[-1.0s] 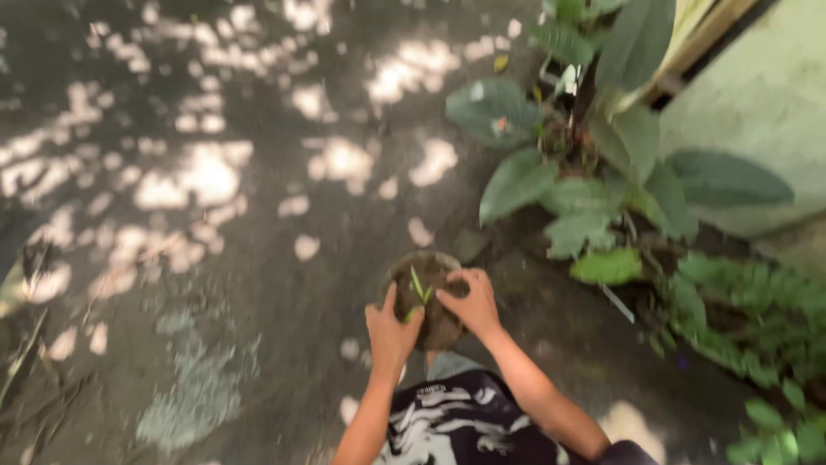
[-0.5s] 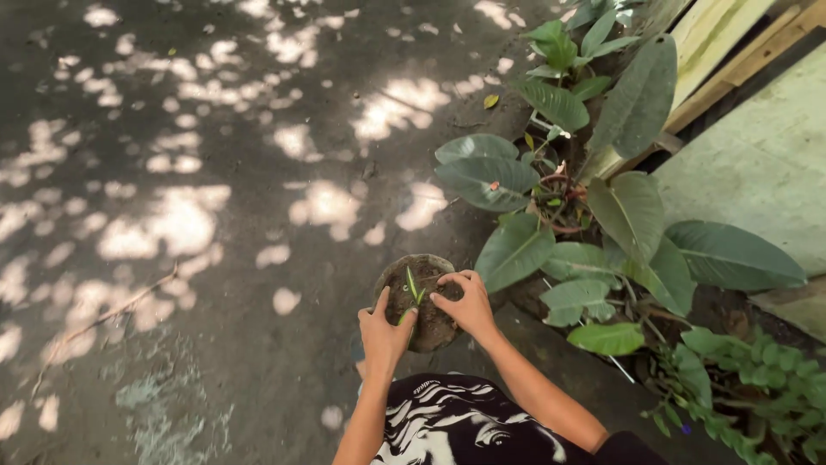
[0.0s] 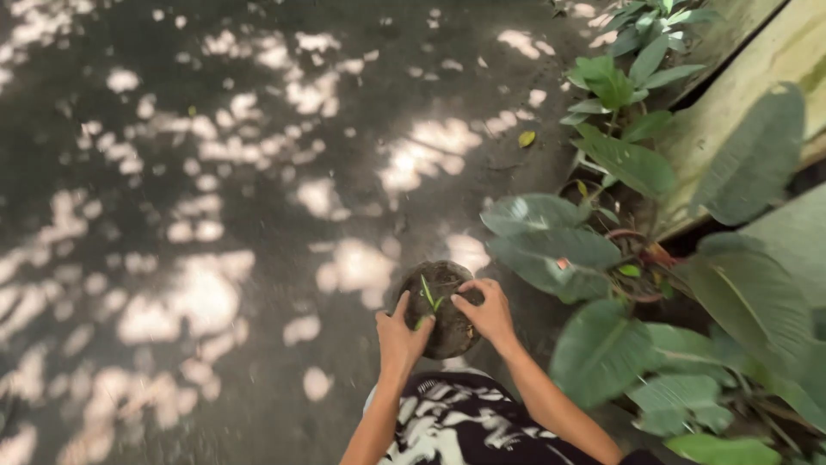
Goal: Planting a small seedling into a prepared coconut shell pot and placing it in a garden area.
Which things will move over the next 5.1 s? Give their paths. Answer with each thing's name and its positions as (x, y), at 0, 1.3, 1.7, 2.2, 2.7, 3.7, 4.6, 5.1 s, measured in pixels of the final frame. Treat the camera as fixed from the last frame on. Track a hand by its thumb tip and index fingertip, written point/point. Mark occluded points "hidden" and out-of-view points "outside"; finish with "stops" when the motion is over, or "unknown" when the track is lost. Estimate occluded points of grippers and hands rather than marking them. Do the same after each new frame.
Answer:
coconut shell pot with seedling: (438, 309) (476, 21) outside outside outside outside outside outside
left hand: (430, 318)/(403, 290) (469, 21)/(462, 10) outside outside outside outside outside outside
right hand: (455, 299)/(464, 290) (485, 26)/(496, 24) outside outside outside outside outside outside

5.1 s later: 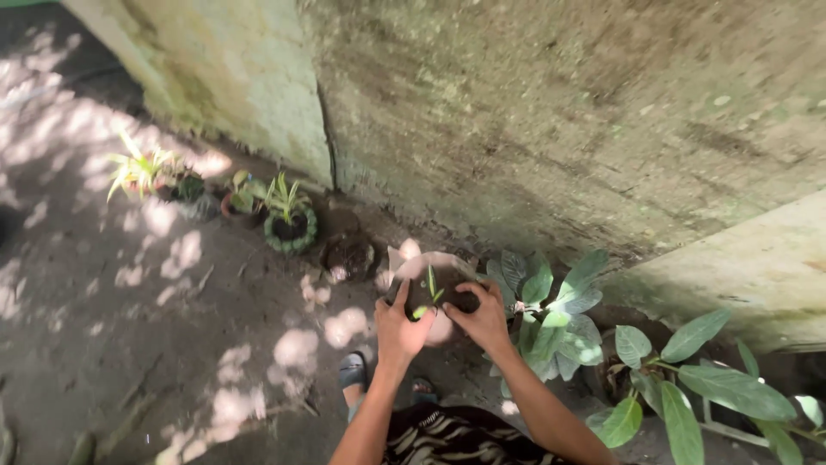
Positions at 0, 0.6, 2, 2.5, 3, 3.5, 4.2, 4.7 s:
coconut shell pot with seedling: (435, 300) (396, 257) (413, 270) (415, 281) stops
left hand: (433, 315)/(405, 283) (383, 272)/(378, 235) (403, 284)/(401, 262) (404, 292)/(403, 275) (405, 292)/(402, 277) (406, 296)/(403, 278) (401, 307)/(399, 283) (400, 311)/(399, 285)
right hand: (447, 308)/(461, 289) (408, 267)/(426, 257) (422, 281)/(434, 276) (421, 292)/(429, 287) (419, 294)/(428, 290) (417, 299)/(427, 294) (405, 312)/(419, 298) (403, 315)/(417, 300)

